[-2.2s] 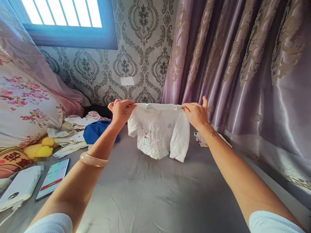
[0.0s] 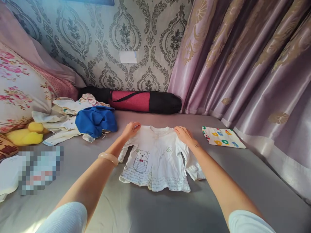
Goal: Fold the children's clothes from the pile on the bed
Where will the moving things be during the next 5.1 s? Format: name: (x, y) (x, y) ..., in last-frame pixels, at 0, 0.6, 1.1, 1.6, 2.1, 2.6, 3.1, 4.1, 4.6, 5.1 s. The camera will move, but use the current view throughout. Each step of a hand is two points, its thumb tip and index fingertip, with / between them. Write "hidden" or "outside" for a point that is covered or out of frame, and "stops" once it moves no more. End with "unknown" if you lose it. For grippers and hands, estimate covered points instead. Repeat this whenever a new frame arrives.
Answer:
left hand: (139, 127)/(141, 126) (140, 129)/(141, 129) (128, 132)/(126, 134) (123, 143)/(118, 147) (126, 150)/(118, 148) (121, 146)/(117, 145) (112, 139)/(110, 137) (109, 133)/(102, 127) unknown
right hand: (175, 130)/(174, 131) (173, 131)/(172, 133) (187, 135)/(188, 141) (192, 160)/(199, 160) (197, 152)/(200, 153) (206, 147)/(207, 147) (206, 150)/(206, 150) (148, 129)/(148, 127) (151, 129)/(149, 128) (151, 130)/(147, 130)

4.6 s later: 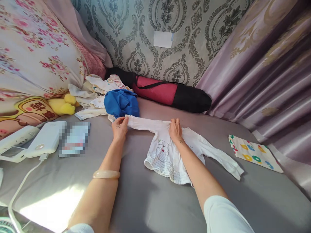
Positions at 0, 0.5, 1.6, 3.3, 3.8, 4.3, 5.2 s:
white baby shirt with bear print: (174, 151) (173, 151) (173, 151) (176, 148) (176, 141) stops
blue garment: (121, 103) (121, 103) (121, 103) (121, 103) (112, 96) (105, 91) (105, 91)
right hand: (173, 125)/(170, 123) (173, 126)/(168, 125) (159, 120)/(158, 120) (132, 131)/(133, 124) unknown

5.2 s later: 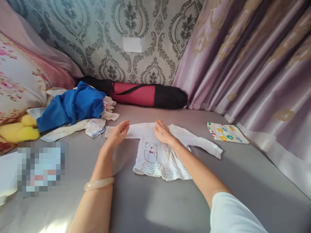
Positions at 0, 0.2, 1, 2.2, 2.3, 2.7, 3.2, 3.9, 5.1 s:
white baby shirt with bear print: (163, 151) (163, 151) (166, 153) (165, 154) (170, 154) (171, 152) (170, 152) (167, 150) (167, 150)
left hand: (130, 127)/(131, 123) (142, 132)/(144, 130) (183, 129)/(187, 128) (189, 131)/(186, 130) (189, 131)/(187, 131) (188, 126)/(187, 127) (188, 127)/(186, 128) (153, 130)/(148, 124) (166, 166)/(162, 149)
right hand: (155, 126)/(155, 122) (193, 131)/(193, 130) (217, 144)/(216, 143) (204, 160)/(206, 169) (198, 166)/(203, 177) (199, 174)/(205, 184) (200, 178)/(210, 188) (177, 132)/(179, 125) (170, 162)/(168, 149)

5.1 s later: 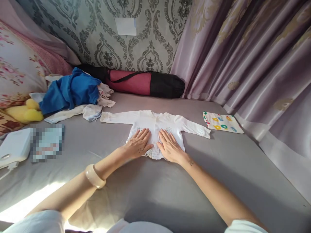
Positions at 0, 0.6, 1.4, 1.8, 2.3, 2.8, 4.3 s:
left hand: (153, 148)/(152, 134) (147, 157)/(150, 151) (147, 144)/(147, 146) (154, 158)/(152, 155) (152, 151)/(150, 155) (156, 172)/(158, 159) (149, 142)/(148, 132)
right hand: (157, 145)/(157, 134) (162, 154)/(160, 143) (163, 144)/(162, 146) (161, 148)/(160, 147) (161, 156)/(157, 152) (164, 159)/(157, 160) (154, 142)/(154, 131)

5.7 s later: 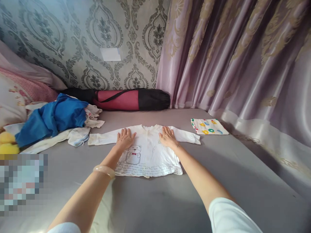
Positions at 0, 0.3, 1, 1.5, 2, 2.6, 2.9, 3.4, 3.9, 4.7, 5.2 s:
left hand: (133, 133)/(127, 129) (125, 133)/(117, 131) (111, 136)/(102, 137) (142, 134)/(139, 128) (157, 144)/(158, 137) (142, 147)/(141, 140) (142, 147)/(141, 140) (142, 147)/(141, 140) (142, 147)/(140, 141) (155, 136)/(157, 137) (147, 128)/(142, 129)
right hand: (161, 133)/(164, 128) (167, 132)/(171, 129) (185, 135)/(187, 133) (195, 136)/(197, 135) (179, 118)/(180, 117) (151, 126)/(152, 124) (149, 125)/(151, 125) (161, 131)/(164, 127) (150, 134)/(154, 128) (174, 129)/(173, 133) (170, 128)/(171, 129)

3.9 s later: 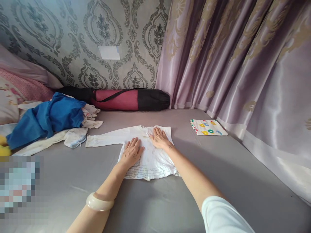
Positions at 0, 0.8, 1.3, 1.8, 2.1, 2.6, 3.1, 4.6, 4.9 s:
left hand: (142, 148)/(140, 141) (155, 137)/(157, 138) (146, 129)/(141, 130) (146, 129)/(143, 130) (147, 126)/(146, 127) (144, 127)/(144, 126) (143, 129)/(143, 130) (148, 135)/(141, 130) (141, 133)/(139, 127)
right hand: (150, 135)/(153, 129) (174, 129)/(173, 134) (170, 128)/(170, 130) (168, 129)/(170, 131) (169, 129)/(170, 130) (169, 129)/(169, 131) (169, 129)/(170, 131) (165, 134)/(168, 129) (170, 130)/(170, 125)

